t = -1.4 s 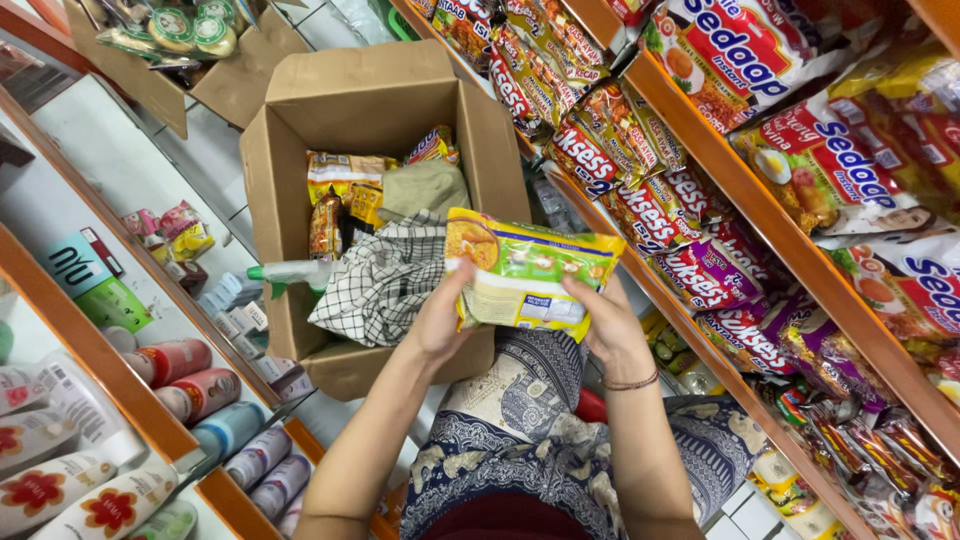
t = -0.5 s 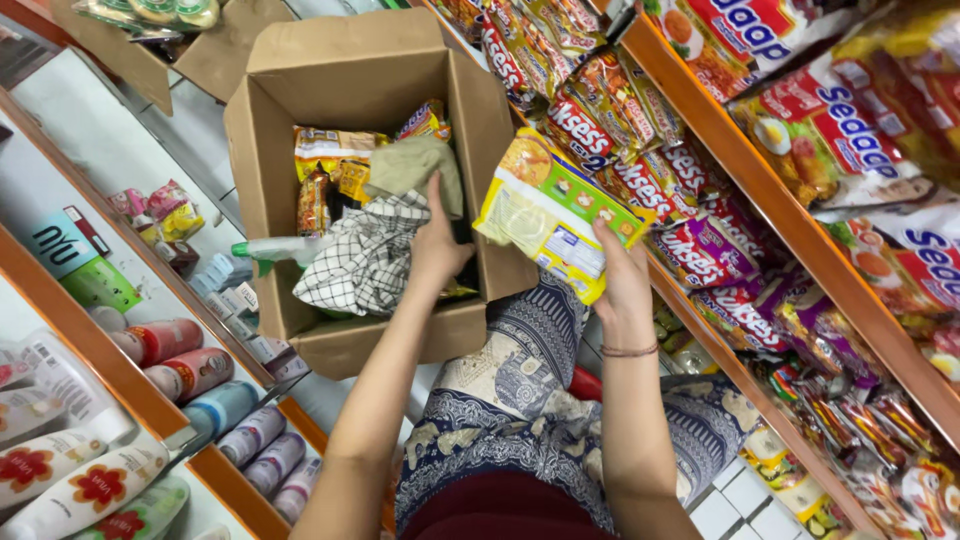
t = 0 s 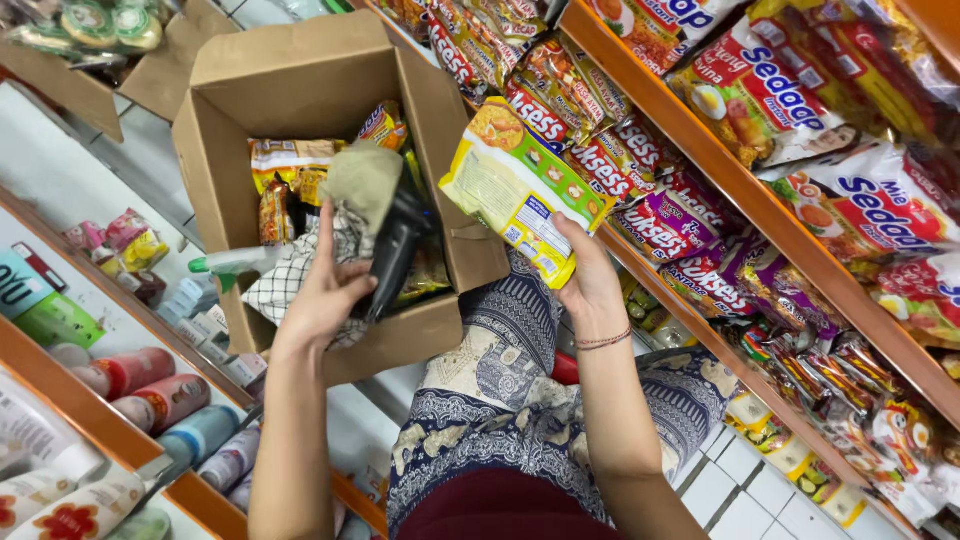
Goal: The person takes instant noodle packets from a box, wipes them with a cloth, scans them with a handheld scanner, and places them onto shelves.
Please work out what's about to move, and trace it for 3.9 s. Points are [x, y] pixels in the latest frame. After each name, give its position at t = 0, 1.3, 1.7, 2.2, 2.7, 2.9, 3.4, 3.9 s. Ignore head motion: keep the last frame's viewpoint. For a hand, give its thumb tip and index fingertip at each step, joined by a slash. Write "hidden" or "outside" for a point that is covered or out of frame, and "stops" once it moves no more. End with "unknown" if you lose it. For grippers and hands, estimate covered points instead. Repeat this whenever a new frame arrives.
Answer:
yellow and green Kari Ayam noodle packet: [525, 189] [585, 168] [570, 167] [581, 171] [581, 174] [590, 172] [556, 185] [547, 212]
black handheld barcode scanner: [399, 245] [503, 243] [528, 280] [545, 319] [541, 319] [509, 292] [434, 197] [411, 230]
black and white checkered cloth: [300, 278] [366, 269] stops
left hand: [369, 287]/[325, 204] [553, 280]/[540, 259] [564, 304]/[542, 280] [553, 344]/[533, 316] [554, 346]/[540, 311] [523, 334]/[505, 285] [447, 236]/[406, 193] [555, 282]/[517, 211]
right hand: [559, 216]/[548, 200] [591, 225]/[594, 193] [592, 216]/[610, 174] [589, 226]/[615, 177] [585, 226]/[614, 177] [589, 224]/[617, 179] [547, 240]/[581, 196] [614, 312]/[587, 235]

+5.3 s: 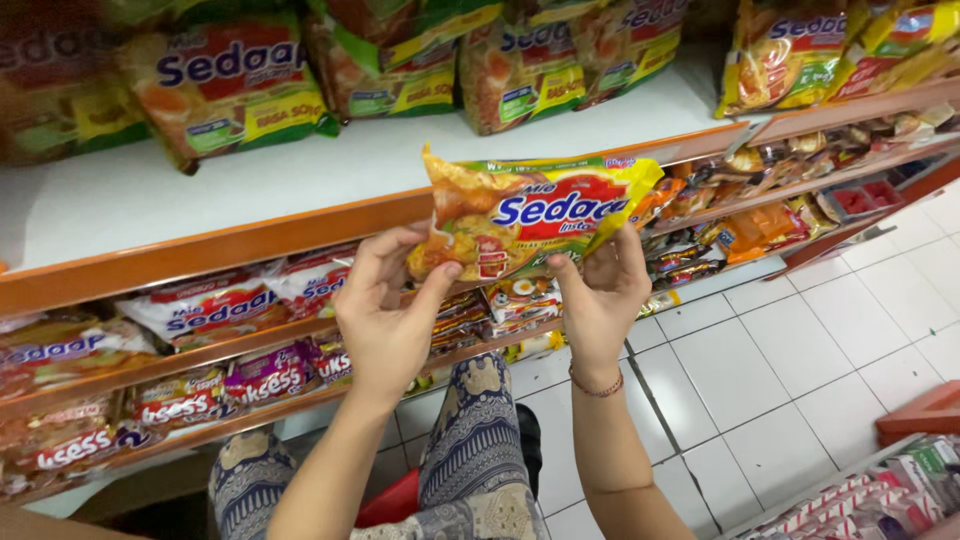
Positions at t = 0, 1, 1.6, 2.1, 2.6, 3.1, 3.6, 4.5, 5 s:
yellow and green Kari Ayam noodle packet: [535, 214] [551, 95] [539, 88] stops
yellow Korean Cheese Buldak noodle packet: outside outside outside outside outside outside outside outside [187, 512]
left hand: [449, 266]/[420, 233] [484, 149]/[473, 117] [500, 189]/[484, 146] [330, 399]/[304, 377] outside outside outside outside outside
right hand: [551, 251]/[596, 209] [593, 125]/[634, 78] [600, 127]/[624, 103] [379, 345]/[384, 325] outside outside outside [83, 537]/outside [269, 443]/[263, 442]

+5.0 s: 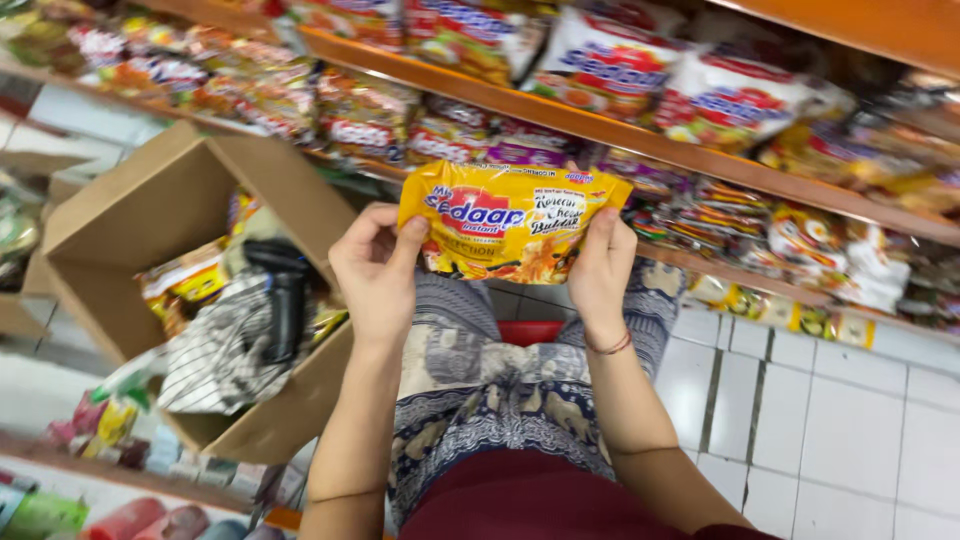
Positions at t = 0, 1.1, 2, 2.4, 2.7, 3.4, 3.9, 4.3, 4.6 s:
yellow Korean Cheese Buldak noodle packet: [510, 222] [936, 289] outside outside outside outside outside stops
left hand: [419, 216]/[414, 211] [900, 211]/[889, 213] outside outside outside outside outside outside [791, 235]/[802, 210]
right hand: [610, 210]/[574, 211] [918, 362]/[923, 324] outside outside outside outside outside outside [873, 214]/[911, 185]

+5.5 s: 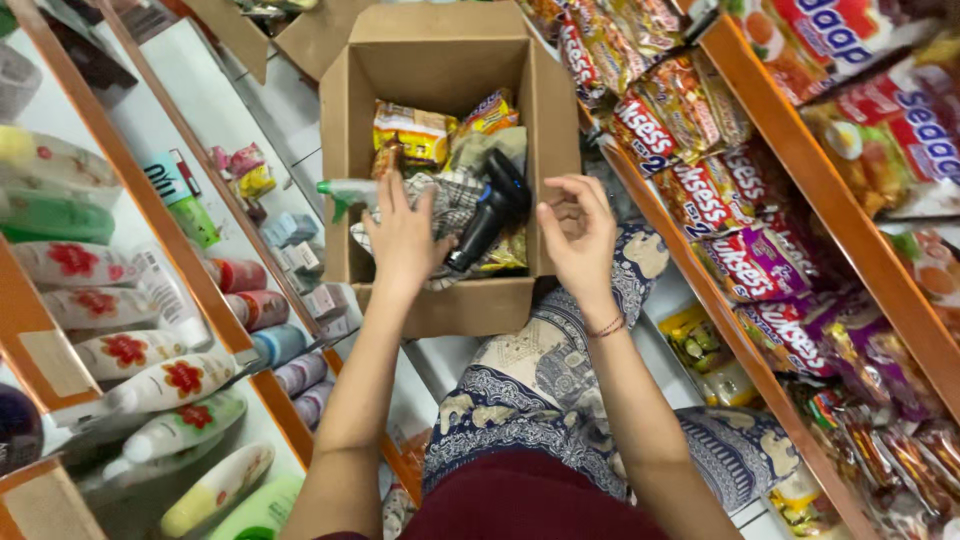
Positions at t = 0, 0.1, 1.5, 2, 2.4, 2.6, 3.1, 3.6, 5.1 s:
yellow Korean Cheese Buldak noodle packet: [386, 160] [386, 160] [449, 105] [511, 192] [593, 215] [647, 246] [733, 295] [774, 334] outside
left hand: [446, 236]/[431, 193] [431, 236]/[428, 212] [418, 203]/[391, 163] [483, 216]/[428, 160] [558, 234]/[530, 158] [587, 206]/[575, 196] [643, 208]/[637, 234] [691, 223]/[661, 259] outside
right hand: [540, 208]/[544, 185] [489, 206]/[489, 180] [500, 156]/[483, 155] [530, 246]/[544, 207] [670, 212]/[667, 221] [721, 251]/[708, 265] [823, 336]/[795, 344] [902, 375]/[852, 384] outside

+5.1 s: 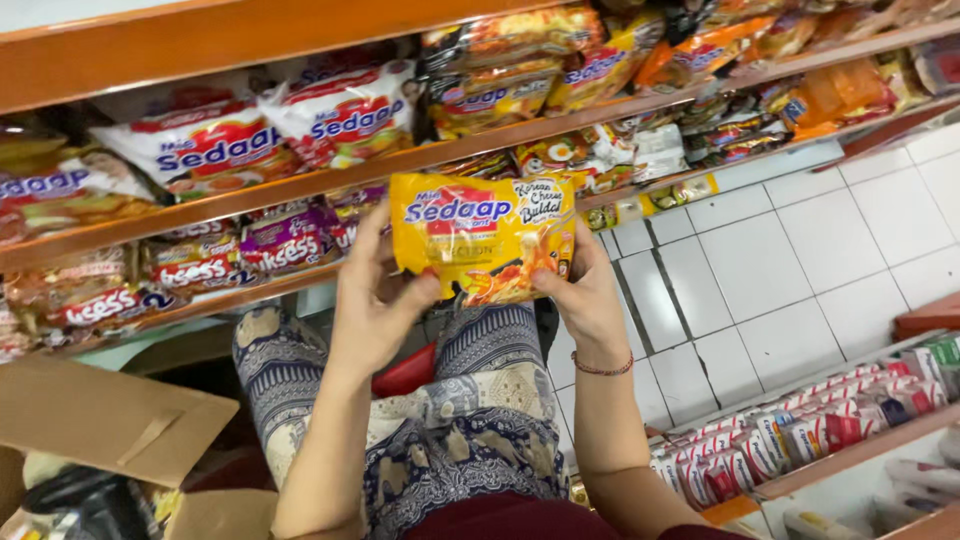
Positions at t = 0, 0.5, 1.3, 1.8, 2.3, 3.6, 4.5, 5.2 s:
yellow Korean Cheese Buldak noodle packet: [483, 237] [678, 150] [718, 52] [731, 29] [742, 15] outside hidden hidden
left hand: [434, 274]/[402, 203] [624, 210]/[607, 150] [678, 113]/[662, 77] [704, 81]/[681, 72] [689, 70]/[674, 66] [660, 147]/[668, 110] [212, 427]/[177, 420] [57, 516]/[21, 513]
right hand: [530, 275]/[541, 207] [717, 201]/[740, 173] [767, 77]/[785, 50] [796, 27]/[812, 29] [719, 45]/[775, 13] [698, 68]/[732, 41] [239, 352]/[220, 337] [21, 495]/outside

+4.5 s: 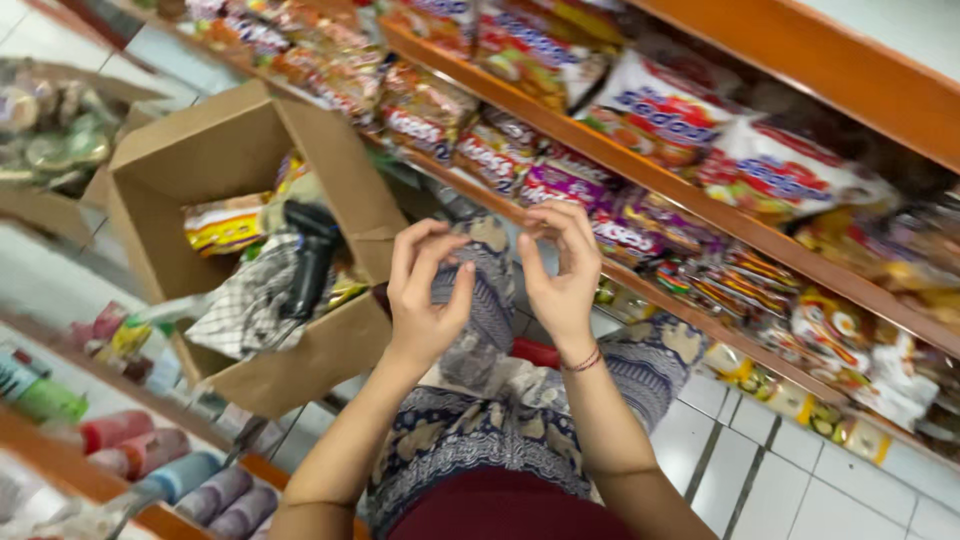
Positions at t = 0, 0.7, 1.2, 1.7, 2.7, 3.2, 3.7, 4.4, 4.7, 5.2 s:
orange Ayam Bawang noodle packet: [293, 172] [293, 172] [293, 172] [293, 172] [270, 167] [248, 180] [399, 219] [487, 275] [488, 271] [505, 247]
pale green cloth: [293, 199] [293, 199] [256, 185] [190, 189] [187, 220] [184, 209] [298, 242] [394, 216] [394, 212] [352, 165]
left hand: [465, 265]/[459, 242] [286, 216]/[271, 194] [255, 190]/[253, 198] [193, 202]/[152, 197] [199, 224]/[192, 216] [205, 226]/[215, 202] [352, 257]/[326, 222] [434, 238]/[429, 202] [441, 228]/[425, 202] [409, 190]/[369, 144]
right hand: [523, 233]/[529, 215] [307, 191]/[300, 178] [318, 187]/[310, 175] [253, 208]/[244, 183] [296, 171]/[294, 165] [313, 157]/[308, 157] [433, 241]/[435, 194] [509, 272]/[500, 237] [534, 254]/[520, 231] [574, 217]/[543, 217]

